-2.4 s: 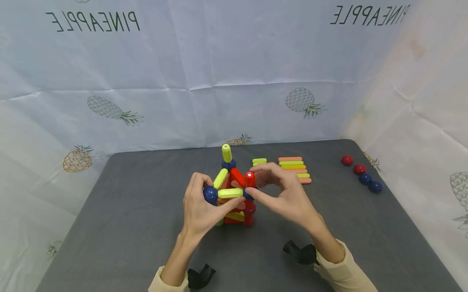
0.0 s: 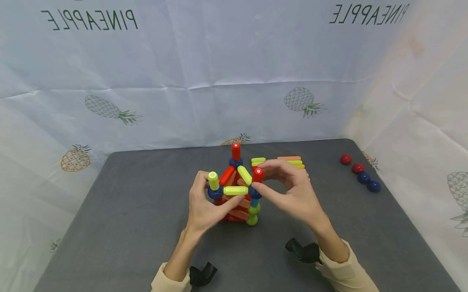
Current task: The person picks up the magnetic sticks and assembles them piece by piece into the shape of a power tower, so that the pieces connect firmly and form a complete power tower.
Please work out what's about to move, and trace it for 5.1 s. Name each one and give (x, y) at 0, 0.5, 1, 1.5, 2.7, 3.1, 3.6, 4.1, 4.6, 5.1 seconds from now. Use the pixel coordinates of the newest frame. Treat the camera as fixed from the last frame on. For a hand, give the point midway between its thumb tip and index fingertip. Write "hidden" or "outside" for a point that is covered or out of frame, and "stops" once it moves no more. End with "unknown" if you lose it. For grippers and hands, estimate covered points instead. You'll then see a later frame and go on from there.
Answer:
short red magnetic stick: (236, 152) (236, 152) (236, 152) (236, 152) (236, 152) (222, 156) (222, 158) (222, 158) (219, 163) (217, 173)
short red magnetic stick: (257, 176) (255, 178) (255, 180) (256, 181) (256, 180) (256, 173) (258, 173) (258, 172) (257, 173) (254, 164)
red magnetic ball: (358, 168) (358, 168) (358, 168) (358, 168) (267, 162) (257, 160) (259, 158) (259, 158) (258, 159) (256, 150)
red magnetic ball: (346, 159) (346, 159) (346, 159) (346, 159) (346, 159) (346, 159) (346, 159) (344, 160) (343, 161) (334, 141)
left hand: (229, 192) (228, 192) (227, 192) (226, 193) (227, 193) (234, 198) (216, 199) (221, 176) (223, 189) (229, 191)
right hand: (257, 180) (254, 183) (325, 157) (368, 173) (269, 166) (257, 165) (270, 156) (335, 138) (345, 160) (334, 140)

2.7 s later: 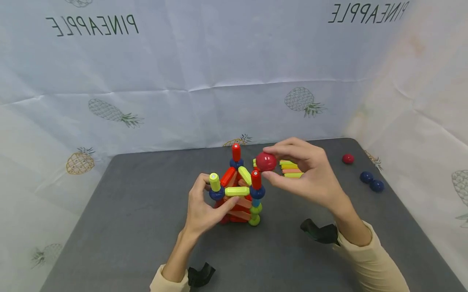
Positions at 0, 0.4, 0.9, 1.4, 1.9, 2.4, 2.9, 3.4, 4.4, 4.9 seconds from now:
short red magnetic stick: (236, 152) (223, 157) (222, 159) (222, 159) (219, 164) (217, 174) (222, 182) (223, 182) (223, 181) (224, 186)
short red magnetic stick: (256, 180) (257, 173) (258, 173) (258, 172) (257, 173) (254, 164) (248, 159) (241, 154) (236, 152) (233, 155)
red magnetic ball: (266, 161) (257, 160) (258, 158) (259, 158) (258, 160) (255, 150) (249, 145) (242, 140) (237, 138) (234, 141)
red magnetic ball: (348, 159) (348, 159) (348, 159) (346, 160) (346, 160) (335, 141) (292, 149) (270, 163) (268, 157) (268, 157)
blue magnetic ball: (366, 177) (366, 177) (366, 177) (366, 177) (366, 177) (366, 177) (366, 177) (366, 177) (365, 176) (346, 157)
left hand: (228, 193) (235, 199) (216, 199) (222, 177) (223, 189) (230, 191) (238, 194) (238, 191) (228, 177) (229, 177)
right hand: (268, 166) (257, 165) (269, 156) (336, 137) (347, 160) (335, 139) (292, 152) (269, 169) (368, 177) (345, 157)

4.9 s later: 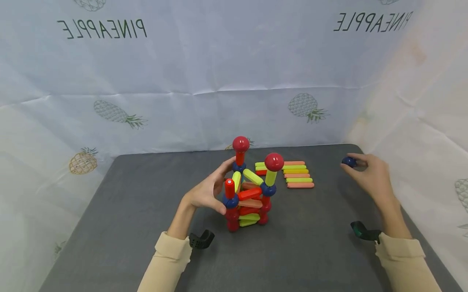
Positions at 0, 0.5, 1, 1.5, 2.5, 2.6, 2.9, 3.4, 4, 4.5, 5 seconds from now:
short red magnetic stick: (230, 189) (235, 195) (263, 192) (265, 192) (268, 191) (268, 192) (267, 192) (270, 190) (272, 186) (272, 183) (273, 180)
short red magnetic stick: (240, 158) (236, 162) (228, 175) (227, 178) (226, 179) (226, 179) (225, 183) (225, 184) (228, 186) stops
red magnetic ball: (241, 144) (237, 148) (228, 160) (226, 163) (226, 163) (225, 163) (223, 167) (224, 169) (226, 171) stops
red magnetic ball: (274, 161) (274, 160) (259, 143) (252, 141) (252, 141) (252, 141) (247, 143) (245, 143) stops
blue magnetic ball: (349, 162) (317, 146) (277, 171) (267, 174) (270, 176) (270, 176) (270, 176) (271, 175) (274, 170) stops
long salmon magnetic stick: (301, 185) (301, 185) (301, 185) (301, 185) (301, 185) (296, 185) (296, 187) (299, 179) (314, 155) (276, 192) (248, 191)
left hand: (234, 181) (237, 186) (240, 189) (239, 190) (235, 191) (234, 194) (234, 196) (239, 196) (246, 191) (237, 190) (229, 189)
right hand: (348, 162) (318, 150) (274, 175) (262, 182) (298, 190) (298, 190) (295, 190) (296, 183) (304, 162) (263, 198) (245, 192)

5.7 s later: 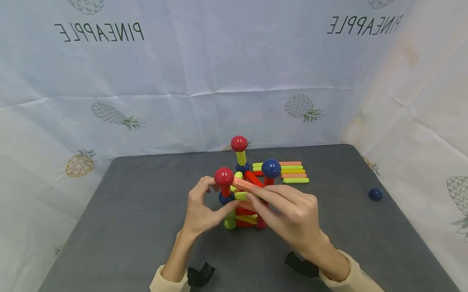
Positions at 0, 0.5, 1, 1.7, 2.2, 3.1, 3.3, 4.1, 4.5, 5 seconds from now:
magnetic stick-and-ball tower: (245, 194) (228, 187) (231, 186) (244, 190) (243, 190) (240, 189) (239, 189) (223, 178) (224, 178) (233, 181)
short red magnetic stick: (269, 182) (232, 190) (227, 186) (225, 188) (224, 187) (222, 186) (223, 187) (201, 157) (201, 156) (211, 153)
short red magnetic stick: (225, 191) (204, 165) (217, 160) (235, 154) (236, 154) (235, 153) (235, 153) (238, 148) (238, 147) (250, 158)
red magnetic ball: (224, 177) (202, 150) (206, 142) (231, 140) (231, 140) (231, 139) (231, 138) (237, 133) (237, 132) (251, 144)
red magnetic ball: (238, 144) (242, 140) (247, 140) (266, 157) (266, 158) (269, 156) (269, 155) (232, 166) (232, 166) (223, 173)
blue magnetic ball: (271, 169) (232, 174) (227, 170) (223, 173) (223, 173) (220, 172) (221, 172) (197, 142) (197, 142) (211, 138)
long salmon magnetic stick: (246, 186) (215, 172) (214, 164) (229, 157) (229, 157) (229, 157) (229, 157) (221, 148) (222, 147) (232, 153)
long yellow-green magnetic stick: (296, 181) (296, 181) (292, 180) (296, 167) hidden (232, 174) (233, 175) (212, 164) (214, 162) (218, 154)
long salmon magnetic stick: (294, 175) (294, 175) (294, 175) (294, 175) (294, 175) (294, 175) (294, 175) (294, 175) (288, 176) (290, 167)
left hand: (230, 194) (205, 179) (220, 177) (231, 186) (230, 185) (230, 186) (230, 186) (200, 171) (215, 173) (219, 173)
right hand: (251, 196) (291, 178) (294, 185) (295, 171) (291, 168) (239, 184) (238, 183) (290, 159) (289, 180) (286, 167)

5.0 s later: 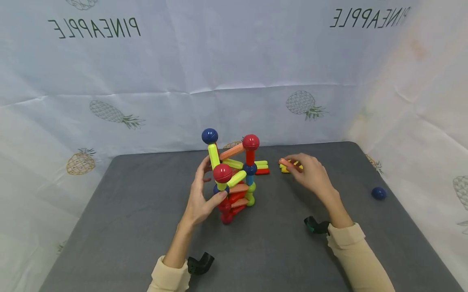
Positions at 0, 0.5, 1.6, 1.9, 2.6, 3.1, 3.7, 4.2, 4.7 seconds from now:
short red magnetic stick: (210, 152) (220, 149) (220, 150) (221, 149) (229, 146) (230, 145) (230, 146) (229, 144) (229, 142)
short red magnetic stick: (250, 157) (252, 161) (253, 156) (253, 157) (253, 168) (253, 168) (253, 169) hidden hidden
red magnetic ball: (251, 143) (254, 146) (253, 146) (254, 146) (254, 153) (254, 153) (255, 153) hidden hidden
red magnetic ball: (222, 173) (221, 174) (214, 172) (217, 169) (209, 161) stops
blue magnetic ball: (210, 136) (214, 136) (213, 135) (214, 136) (225, 130) stops
long yellow-green magnetic stick: (214, 156) (216, 154) (216, 154) (216, 153) (221, 150) stops
long salmon magnetic stick: (290, 166) (265, 159) (227, 172) stops
short red magnetic stick: (263, 171) (263, 171) (263, 171) (263, 171) (263, 171) (264, 157) (267, 134) (228, 155) (229, 160)
left hand: (218, 173) (218, 179) (219, 184) (220, 184) (217, 177) (219, 183) stops
right hand: (287, 165) (266, 162) (231, 177) (232, 176) (263, 166) (260, 178) (262, 136) (221, 160) (223, 166)

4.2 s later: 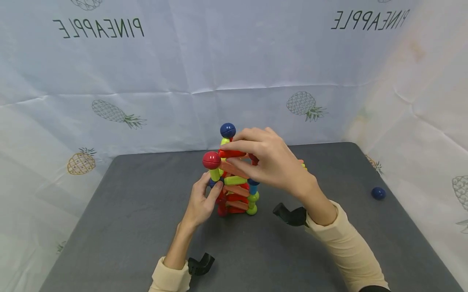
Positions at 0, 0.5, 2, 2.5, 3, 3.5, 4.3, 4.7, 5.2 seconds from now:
magnetic stick-and-ball tower: (235, 178) (235, 178) (233, 181) (239, 184) (237, 184) (237, 184) (232, 183) (223, 180) (222, 179)
short red magnetic stick: (232, 144) (232, 142) (251, 158) (260, 174) (261, 173) (259, 173) (242, 181) (234, 185) (229, 184)
short red magnetic stick: hidden hidden (223, 186) (220, 188) (218, 186) (218, 185) (210, 179) (201, 166) (199, 164)
red magnetic ball: hidden hidden (221, 170) (216, 173) (215, 171) (215, 169) (207, 165) (196, 152) (194, 148)
red magnetic ball: (211, 160) (211, 160) (211, 140) (228, 139) (231, 138) (232, 137) stops
blue magnetic ball: (227, 131) (228, 130) (251, 143) (262, 159) (264, 165) hidden hidden (234, 169) (228, 169)
long salmon magnetic stick: hidden hidden (239, 170) (240, 179) (237, 179) (234, 177) (224, 177) (215, 174) (211, 170)
long yellow-green magnetic stick: (224, 144) (224, 147) (233, 152) (244, 161) hidden hidden hidden hidden hidden
long salmon magnetic stick: (234, 170) (234, 169) hidden hidden hidden hidden hidden (224, 152) (223, 151)
short red magnetic stick: (233, 153) (233, 158) (215, 153) (223, 155) (224, 153) (225, 151) (221, 150) (216, 145) (215, 143)
short yellow-green magnetic stick: hidden hidden (260, 171) (273, 131) (244, 165) (237, 167) (225, 166) (214, 161) (211, 159)
left hand: (223, 180) (223, 180) (220, 175) (226, 182) (226, 181) (224, 182) (226, 184) (209, 168) (219, 174)
right hand: (225, 159) (226, 165) (259, 173) (269, 133) (239, 171) (230, 174) (220, 176) (255, 130) (260, 167)

